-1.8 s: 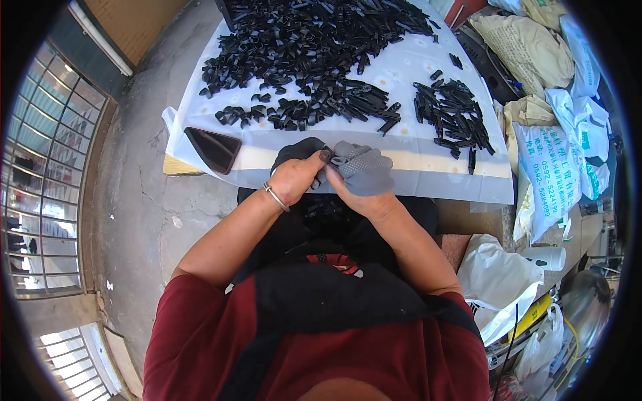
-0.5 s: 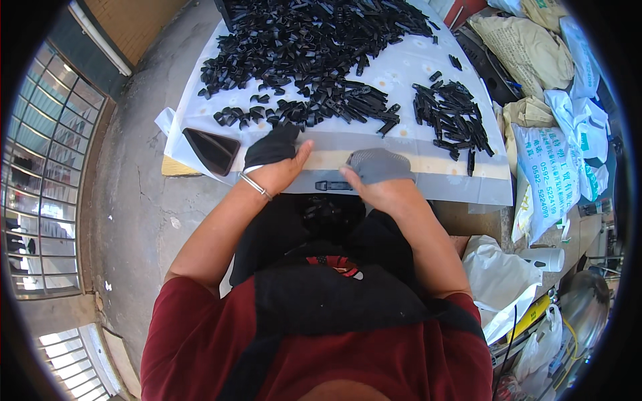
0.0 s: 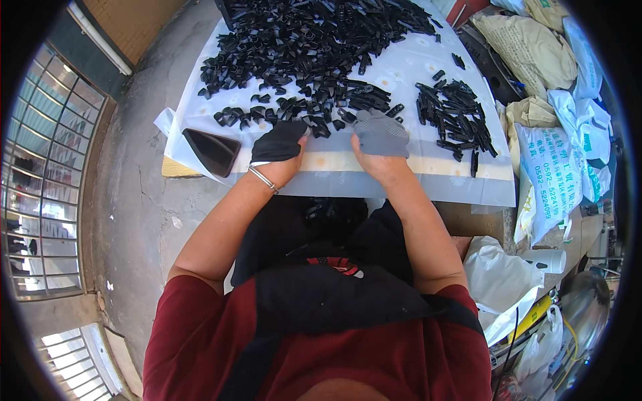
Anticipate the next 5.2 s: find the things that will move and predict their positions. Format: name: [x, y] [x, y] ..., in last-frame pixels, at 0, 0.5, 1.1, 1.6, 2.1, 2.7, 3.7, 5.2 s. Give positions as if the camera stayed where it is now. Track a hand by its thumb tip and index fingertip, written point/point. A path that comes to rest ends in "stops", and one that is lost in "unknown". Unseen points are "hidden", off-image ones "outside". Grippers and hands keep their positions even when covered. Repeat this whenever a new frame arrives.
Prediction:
long black plastic clip: hidden [339, 157] [333, 175] [333, 176] [335, 180] hidden hidden hidden
long black plastic clip: hidden [359, 125] [359, 125] [359, 125] [359, 125] [360, 122] [332, 172] hidden
left hand: [304, 138]/[305, 128] [325, 168]/[322, 158] [321, 163]/[321, 170] [315, 158]/[317, 172] [322, 160]/[329, 170] [314, 139]/[314, 131] [322, 169]/[319, 164] [314, 176]/[304, 177]
right hand: [357, 132]/[361, 122] [346, 166]/[347, 155] [330, 185]/[336, 173] [340, 191]/[346, 176] [342, 192]/[349, 181] [355, 131]/[363, 134] [329, 178]/[338, 164] [347, 180]/[354, 172]

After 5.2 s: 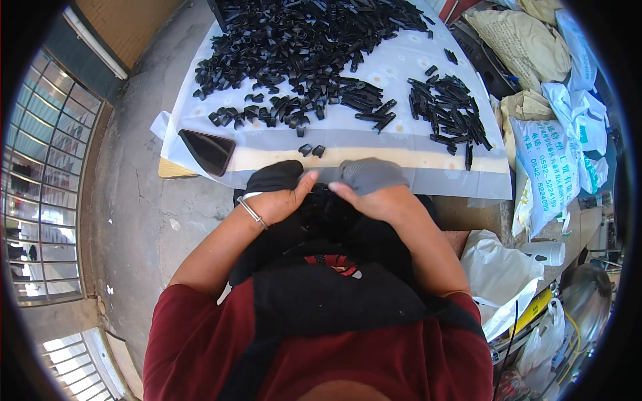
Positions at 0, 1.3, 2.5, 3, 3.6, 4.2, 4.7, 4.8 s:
long black plastic clip: hidden [331, 170] [325, 182] hidden hidden hidden hidden hidden
long black plastic clip: hidden [389, 126] [389, 126] [367, 143] [334, 169] [328, 174] [329, 179] [330, 183]
small black plastic cap: [305, 149] [323, 167] [322, 177] hidden hidden hidden hidden hidden
small black plastic cap: [319, 150] [319, 150] [319, 150] [321, 156] [324, 164] [319, 167] [323, 172] [325, 178]
left hand: [309, 173]/[299, 174] [318, 183]/[328, 165] [318, 169]/[314, 178] [318, 151]/[319, 146] [317, 158]/[324, 152] [303, 171]/[313, 163] [316, 160]/[319, 174] [319, 163]/[320, 176]
right hand: [342, 176]/[350, 168] [326, 183]/[329, 166] [329, 193]/[330, 174] [378, 139]/[384, 130] [329, 176]/[334, 158] [327, 183]/[335, 175] [340, 192]/[344, 177] [337, 190]/[340, 174]

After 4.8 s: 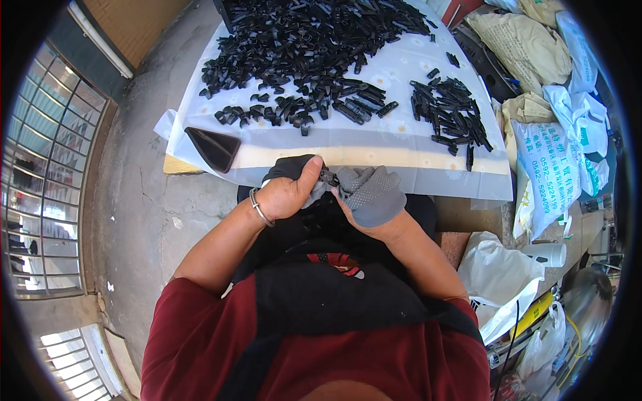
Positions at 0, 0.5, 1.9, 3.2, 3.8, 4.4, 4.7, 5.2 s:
long black plastic clip: hidden hidden [374, 142] [331, 174] hidden hidden hidden hidden
long black plastic clip: hidden hidden [356, 115] [356, 115] [356, 115] [341, 131] [333, 140] [323, 172]
left hand: [320, 160]/[321, 174] [305, 137]/[294, 128] [308, 145]/[303, 130] [313, 155]/[318, 169] [303, 138]/[293, 128] [293, 128]/[295, 119] [288, 130]/[287, 110] [317, 182]/[318, 163]
right hand: [337, 187]/[340, 171] [351, 135]/[359, 131] [381, 142]/[390, 131] [340, 185]/[345, 177] [353, 153]/[356, 144] [362, 131]/[357, 124] [343, 155]/[343, 141] [320, 182]/[321, 167]

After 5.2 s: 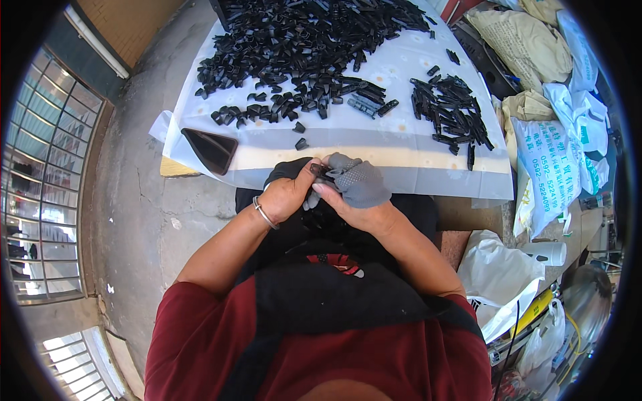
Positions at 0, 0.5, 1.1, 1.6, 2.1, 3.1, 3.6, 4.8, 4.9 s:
long black plastic clip: [362, 107] [362, 107] [362, 105] [334, 157] [327, 174] [318, 196] hidden hidden hidden
long black plastic clip: [387, 107] [387, 107] [387, 107] [387, 107] [387, 107] [387, 107] hidden [335, 176] [334, 176]
small black plastic cap: [302, 144] [302, 144] [305, 143] [323, 168] [318, 169] hidden hidden hidden hidden
small black plastic cap: [299, 127] [299, 127] [299, 127] [299, 127] [299, 127] [299, 127] hidden [327, 171] [328, 172]
left hand: [318, 183]/[319, 163] [317, 159]/[317, 167] [300, 143]/[296, 131] [315, 164]/[308, 147] [317, 182]/[316, 173] [311, 157]/[299, 154] [293, 132]/[294, 126] [317, 152]/[316, 169] [322, 155]/[319, 167]
right hand: [321, 183]/[323, 168] [334, 188]/[340, 175] [363, 115]/[373, 109] [343, 169]/[345, 155] [321, 187]/[328, 176] [340, 178]/[347, 171] [376, 137]/[382, 128] [340, 185]/[346, 176] [339, 188]/[345, 175]

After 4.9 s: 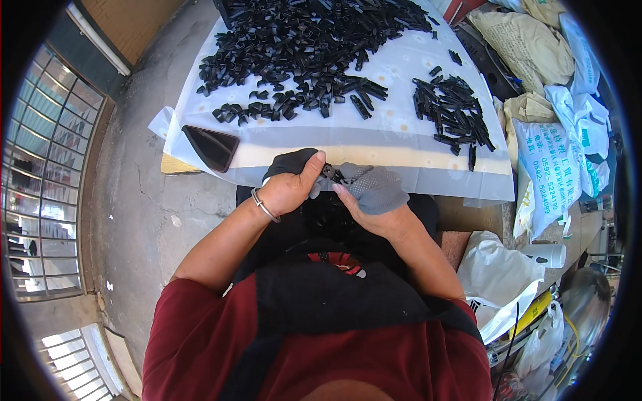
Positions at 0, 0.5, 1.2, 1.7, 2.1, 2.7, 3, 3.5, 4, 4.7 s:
long black plastic clip: [361, 107] [361, 107] [356, 116] [323, 182] [324, 178] [328, 179] [334, 177] [330, 184] [332, 183] [328, 188]
left hand: [322, 154]/[319, 166] [329, 166]/[323, 176] [300, 129]/[301, 121] [319, 191]/[319, 166] [314, 186]/[319, 165] [315, 168]/[318, 173] [314, 159]/[321, 173] [320, 165]/[326, 172] [317, 160]/[324, 169] [322, 173]/[323, 179]
right hand: [339, 187]/[345, 174] [330, 189]/[333, 174] [362, 128]/[367, 119] [335, 187]/[331, 172] [323, 189]/[325, 172] [331, 193]/[333, 173] [337, 190]/[342, 172] [333, 196]/[337, 174] [335, 196]/[342, 179] [328, 195]/[333, 176]

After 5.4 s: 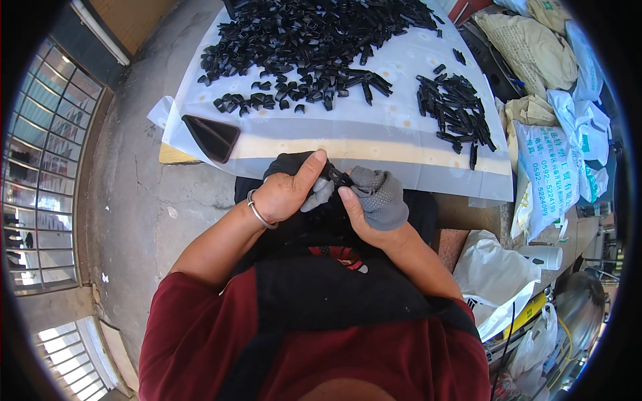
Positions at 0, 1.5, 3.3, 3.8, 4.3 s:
bunch of black plastic clips: hidden hidden [319, 28] [352, 59] [352, 59]
left hand: [320, 154]/[331, 174] [322, 147]/[326, 168] [299, 118]/[299, 110] [297, 120]/[296, 111] [300, 128]/[297, 124]
right hand: [342, 192]/[342, 182] [340, 178]/[347, 165] [312, 28]/[313, 18] [354, 39]/[351, 34] [359, 5]/[376, 1]

